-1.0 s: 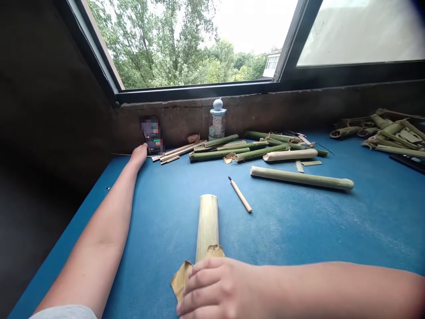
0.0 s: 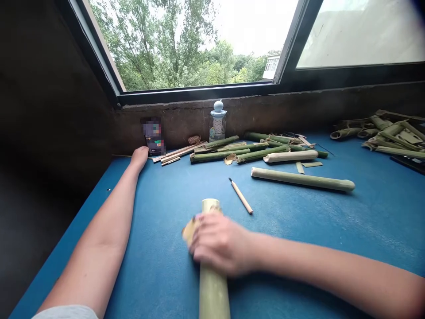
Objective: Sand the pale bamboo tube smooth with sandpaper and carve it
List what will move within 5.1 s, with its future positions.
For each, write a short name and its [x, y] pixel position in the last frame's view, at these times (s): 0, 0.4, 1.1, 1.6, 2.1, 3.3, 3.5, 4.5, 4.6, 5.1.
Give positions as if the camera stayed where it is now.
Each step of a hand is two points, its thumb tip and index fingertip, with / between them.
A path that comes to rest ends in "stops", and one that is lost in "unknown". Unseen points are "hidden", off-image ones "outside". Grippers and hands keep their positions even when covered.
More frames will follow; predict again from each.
pale wide bamboo tube: [213, 264] [221, 271] [215, 251] [219, 251] [225, 250] [219, 242] [210, 243] [211, 243] [213, 242] [221, 242]
tan piece of sandpaper: [193, 230] [194, 249] [189, 262] [198, 238] [203, 221] [198, 207] [188, 261] [189, 258] [191, 252] [198, 216]
left hand: [148, 148]/[152, 149] [153, 152]/[153, 146] [150, 141]/[141, 122] [150, 142]/[146, 135] [153, 144]/[142, 125] [160, 154]/[150, 141] [161, 152]/[148, 141] [158, 152]/[152, 144] [157, 151]/[152, 144] [156, 146]/[153, 146]
right hand: [197, 257]/[198, 261] [206, 261]/[205, 263] [208, 279]/[202, 285] [215, 268]/[204, 267] [213, 243]/[206, 243] [210, 237]/[200, 241] [208, 293]/[198, 284] [208, 283]/[199, 278] [209, 278]/[200, 272] [207, 244]/[200, 247]

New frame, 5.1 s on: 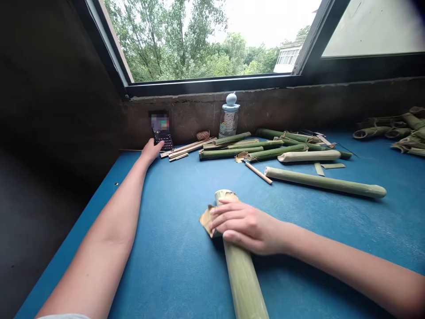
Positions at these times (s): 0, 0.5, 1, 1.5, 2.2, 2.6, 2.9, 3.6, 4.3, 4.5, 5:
pale wide bamboo tube: [237, 251] [226, 251] [235, 252] [236, 255] [238, 252] [250, 251] [241, 252] [250, 248] [246, 252] [247, 249] [238, 250]
tan piece of sandpaper: [211, 219] [202, 267] [211, 243] [211, 245] [210, 244] [220, 207] [213, 232] [219, 205] [216, 219] [215, 216] [211, 243]
left hand: [163, 142]/[160, 141] [160, 143]/[161, 142] [160, 142]/[161, 142] [161, 139]/[161, 144] [160, 139]/[161, 145] [162, 146]/[163, 143] [162, 145]/[163, 143] [162, 142]/[163, 142] [171, 148]/[160, 140] stops
right hand: [221, 252]/[213, 254] [225, 288]/[217, 282] [226, 259]/[221, 260] [226, 263]/[220, 262] [228, 268]/[222, 270] [230, 223]/[223, 228] [230, 251]/[223, 254] [230, 222]/[223, 228] [228, 232]/[223, 239] [227, 238]/[223, 244] [228, 262]/[221, 265]

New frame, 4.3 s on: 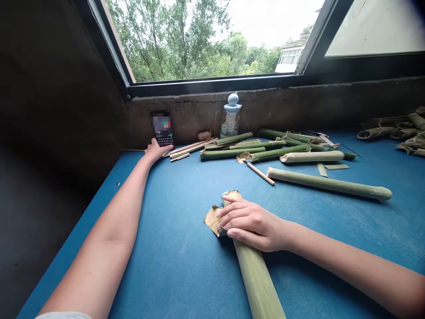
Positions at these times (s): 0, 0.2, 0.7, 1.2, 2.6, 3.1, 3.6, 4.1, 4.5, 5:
pale wide bamboo tube: [248, 252] [248, 249] [239, 250] [239, 249] [245, 250] [245, 249] [246, 247] [236, 249] [238, 235] [232, 233]
tan piece of sandpaper: [216, 219] [216, 215] [212, 242] [211, 242] [215, 212] [215, 212] [216, 213] [210, 248] [212, 229] [208, 240]
right hand: [229, 232]/[224, 238] [228, 238]/[224, 244] [229, 262]/[222, 265] [229, 264]/[222, 268] [228, 231]/[220, 237] [228, 230]/[219, 236] [227, 236]/[221, 243] [227, 270]/[223, 271] [227, 236]/[220, 241] [228, 252]/[222, 253]

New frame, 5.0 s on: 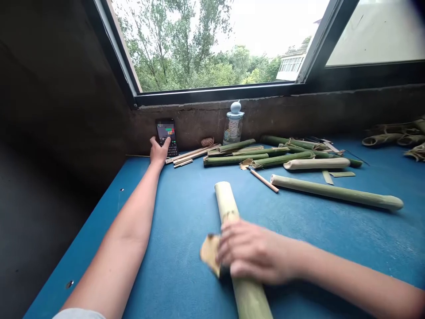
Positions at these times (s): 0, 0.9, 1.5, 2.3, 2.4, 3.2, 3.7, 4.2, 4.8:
pale wide bamboo tube: [237, 244] [256, 239] [241, 248] [267, 272] [266, 270] [202, 243] [198, 231] [205, 251] [202, 283]
tan piece of sandpaper: [213, 251] [227, 201] [216, 252] [226, 219] [225, 214] [230, 195] [225, 197] [214, 215] [195, 248]
right hand: [234, 264]/[228, 266] [239, 227]/[234, 237] [237, 248]/[233, 256] [237, 229]/[225, 229] [236, 223]/[225, 224] [235, 196]/[227, 200] [234, 200]/[223, 196] [221, 236]/[208, 222] [211, 260]/[195, 248]

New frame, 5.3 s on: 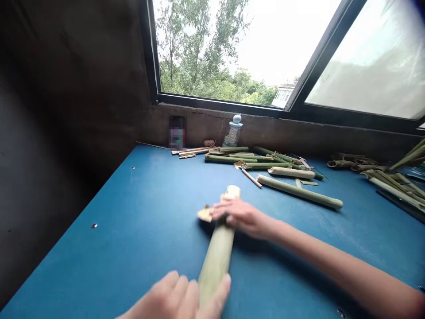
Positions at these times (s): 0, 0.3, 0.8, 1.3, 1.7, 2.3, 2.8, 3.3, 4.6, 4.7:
pale wide bamboo tube: [221, 244] [222, 218] [225, 224] [220, 222] [223, 212] [213, 209] [215, 226] [224, 242] [232, 219] [234, 219]
tan piece of sandpaper: [209, 214] [195, 238] [212, 212] [211, 213] [201, 225] [214, 191] [229, 240] [222, 202] [219, 229] [225, 226]
right hand: [226, 223]/[211, 222] [219, 233]/[205, 232] [225, 222]/[213, 219] [229, 219]/[214, 214] [224, 233]/[206, 224] [224, 212]/[211, 206] [235, 251]/[222, 239] [228, 223]/[215, 219] [221, 235]/[221, 232] [225, 227]/[223, 226]

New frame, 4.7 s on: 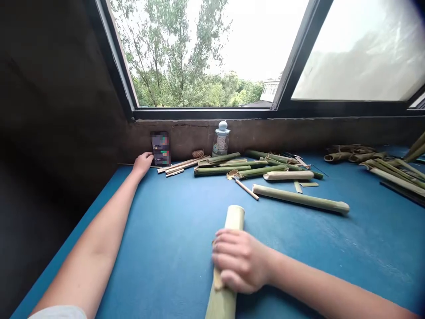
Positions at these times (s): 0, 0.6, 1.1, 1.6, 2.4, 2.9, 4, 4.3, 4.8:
pale wide bamboo tube: [228, 260] [234, 252] [234, 242] [233, 241] [236, 243] [237, 238] [249, 242] [233, 255] [224, 260]
tan piece of sandpaper: [218, 271] [231, 229] [226, 234] [219, 244] [231, 218] [228, 221] [250, 189] [231, 209] [225, 215]
wooden-handled carving knife: [246, 188] [246, 188] [246, 188] [246, 188] [246, 188] [246, 188] [239, 187] [231, 193] [229, 197]
left hand: [152, 155]/[153, 153] [160, 161]/[155, 156] [164, 164]/[156, 156] [158, 160]/[151, 148] [153, 149]/[146, 143] [151, 151]/[155, 157] [150, 150]/[155, 159] [155, 154]/[156, 162] [157, 159]/[157, 162]
right hand: [217, 276]/[217, 268] [235, 230]/[227, 232] [223, 257]/[219, 257] [225, 253]/[218, 253] [233, 226]/[229, 234] [235, 231]/[225, 231] [253, 190]/[244, 192] [236, 211]/[227, 210] [227, 230]/[220, 218]

